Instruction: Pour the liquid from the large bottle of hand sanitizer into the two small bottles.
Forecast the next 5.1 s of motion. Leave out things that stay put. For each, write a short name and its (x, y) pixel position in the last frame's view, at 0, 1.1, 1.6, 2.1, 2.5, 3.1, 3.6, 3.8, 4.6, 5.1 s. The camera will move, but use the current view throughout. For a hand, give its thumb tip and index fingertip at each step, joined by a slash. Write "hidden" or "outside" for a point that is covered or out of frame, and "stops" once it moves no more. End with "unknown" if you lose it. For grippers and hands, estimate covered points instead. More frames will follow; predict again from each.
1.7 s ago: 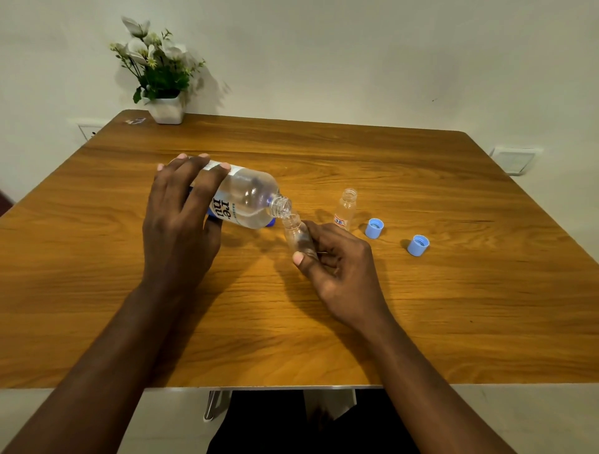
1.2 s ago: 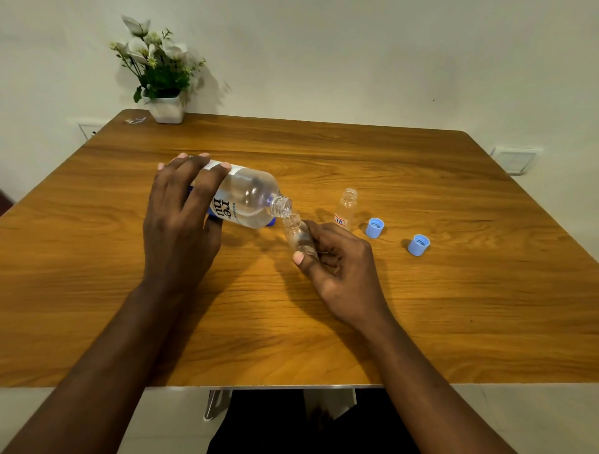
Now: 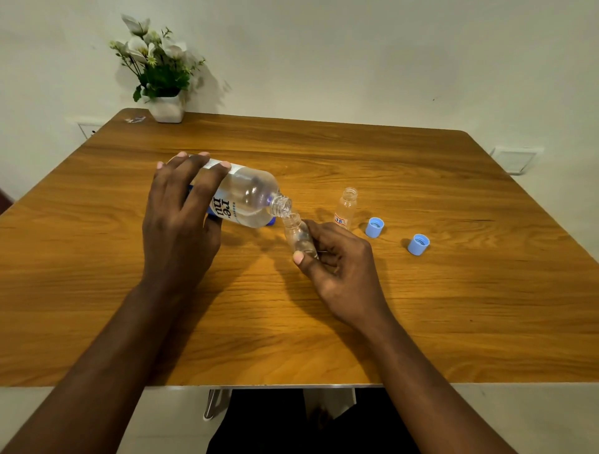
right hand: (298, 251)/(294, 223) (292, 255)/(314, 193) (293, 254)/(338, 179) (292, 254)/(341, 176) (291, 254)/(342, 176) (293, 255)/(344, 176) (292, 255)/(337, 179) (291, 256)/(325, 185) (293, 254)/(300, 221) (291, 254)/(299, 220)

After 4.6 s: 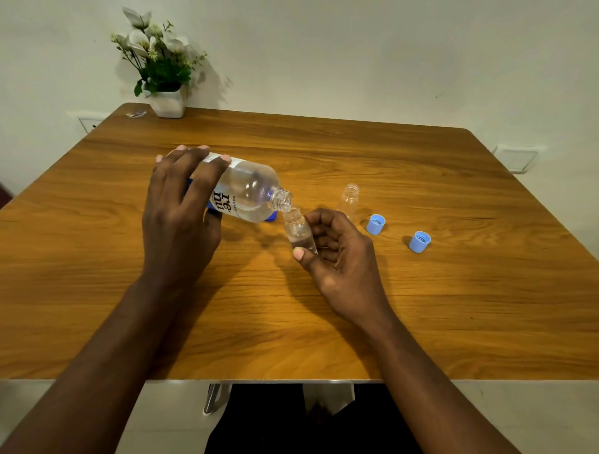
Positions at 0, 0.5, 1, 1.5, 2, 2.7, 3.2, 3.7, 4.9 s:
large clear sanitizer bottle: (227, 186) (227, 186) (227, 186) (227, 186) (228, 187) (241, 196) (220, 183) (215, 181) (213, 185)
small plain clear bottle: (300, 232) (300, 233) (300, 232) (300, 233) (300, 234) (301, 225) (300, 214) (289, 200) (288, 195)
left hand: (205, 201)/(215, 155) (202, 199)/(214, 154) (202, 201)/(215, 155) (203, 201)/(213, 155) (206, 201)/(215, 156) (245, 218)/(228, 168) (243, 213)/(198, 161) (242, 210)/(192, 161) (242, 210)/(193, 164)
right hand: (295, 250)/(301, 217) (292, 250)/(301, 216) (294, 251)/(301, 217) (293, 250)/(301, 217) (293, 250)/(300, 217) (294, 239)/(308, 201) (292, 226)/(305, 190) (279, 206)/(293, 185) (346, 231)/(362, 214)

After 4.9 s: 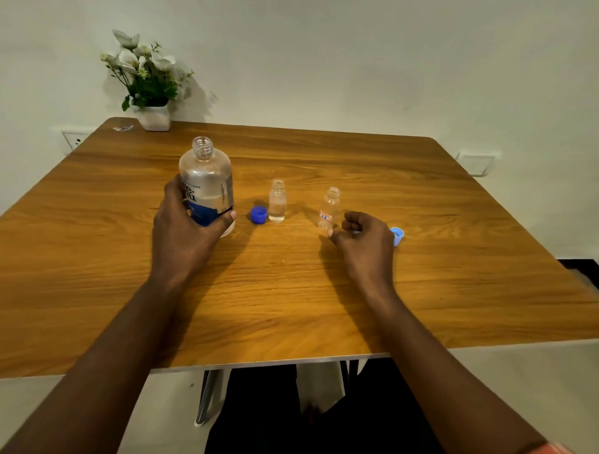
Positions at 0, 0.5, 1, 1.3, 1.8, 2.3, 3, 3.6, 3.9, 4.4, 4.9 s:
large clear sanitizer bottle: (208, 191) (209, 190) (214, 190) (217, 192) (221, 195) (228, 198) (221, 195) (215, 193) (213, 192) stops
small clear bottle with sticker: (328, 210) (325, 209) (286, 228) (279, 227) (280, 222) (282, 220) stops
left hand: (235, 212)/(188, 172) (235, 213)/(190, 172) (236, 216)/(195, 169) (236, 218)/(199, 170) (228, 218)/(201, 172) (225, 222)/(212, 177) (214, 217)/(207, 173) (208, 209)/(205, 168) (203, 208)/(204, 167) (200, 204)/(203, 165) (195, 203)/(203, 165)
right hand: (330, 229)/(343, 214) (314, 217)/(327, 213) (286, 242)/(294, 220) (280, 242)/(289, 221) (284, 237)/(286, 223) (284, 237)/(284, 218) (286, 239)/(283, 221) (284, 242)/(281, 224) stops

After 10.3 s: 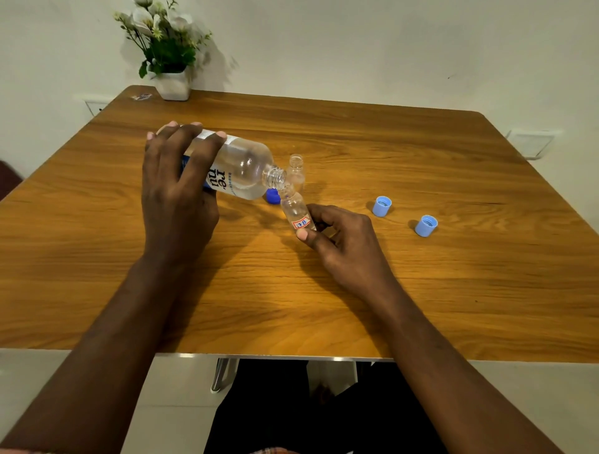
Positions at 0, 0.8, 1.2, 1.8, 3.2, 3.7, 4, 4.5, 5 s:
large clear sanitizer bottle: (219, 164) (219, 164) (219, 164) (220, 164) (244, 172) (234, 163) (229, 160) (223, 161) (223, 161)
small clear bottle with sticker: (297, 212) (297, 211) (297, 211) (297, 212) (301, 202) (322, 190) (325, 179) (321, 179) (318, 181)
left hand: (198, 175)/(210, 132) (197, 176)/(210, 133) (197, 175)/(209, 132) (196, 174)/(208, 132) (245, 195)/(224, 144) (256, 195)/(212, 138) (254, 192)/(209, 136) (252, 187)/(203, 137) (249, 197)/(178, 142)
right hand: (301, 229)/(296, 217) (300, 229)/(296, 218) (300, 229)/(297, 220) (299, 229)/(296, 216) (301, 221)/(297, 203) (309, 206)/(318, 189) (313, 192)/(322, 180) (311, 192)/(321, 181) (309, 195)/(317, 194)

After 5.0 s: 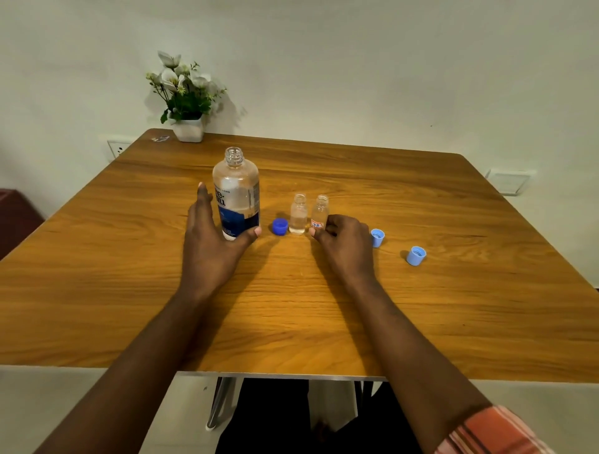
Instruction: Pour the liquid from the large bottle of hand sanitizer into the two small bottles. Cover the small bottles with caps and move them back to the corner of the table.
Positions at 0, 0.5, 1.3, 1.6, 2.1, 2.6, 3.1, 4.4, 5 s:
small clear bottle with sticker: (319, 215) (321, 216) (321, 216) (321, 216) (321, 216) (320, 215) (320, 213) (328, 215) (340, 221)
light blue cap: (416, 256) (416, 256) (416, 256) (415, 253) (401, 252) (401, 247) (352, 206) (352, 205) (367, 206)
left hand: (258, 229)/(199, 182) (274, 257)/(269, 236) (352, 254)/(344, 237) (346, 247)/(333, 231) (330, 227)/(306, 203) (328, 216)/(307, 200) (328, 215)/(308, 206) (335, 217)/(319, 212) (343, 225)/(330, 228)
right hand: (311, 227)/(318, 226) (341, 237)/(341, 225) (413, 255)/(435, 243) (408, 250)/(417, 247) (393, 250)/(404, 245) (392, 247)/(402, 241) (348, 211)/(350, 198) (350, 208)/(347, 187) (368, 206)/(368, 188)

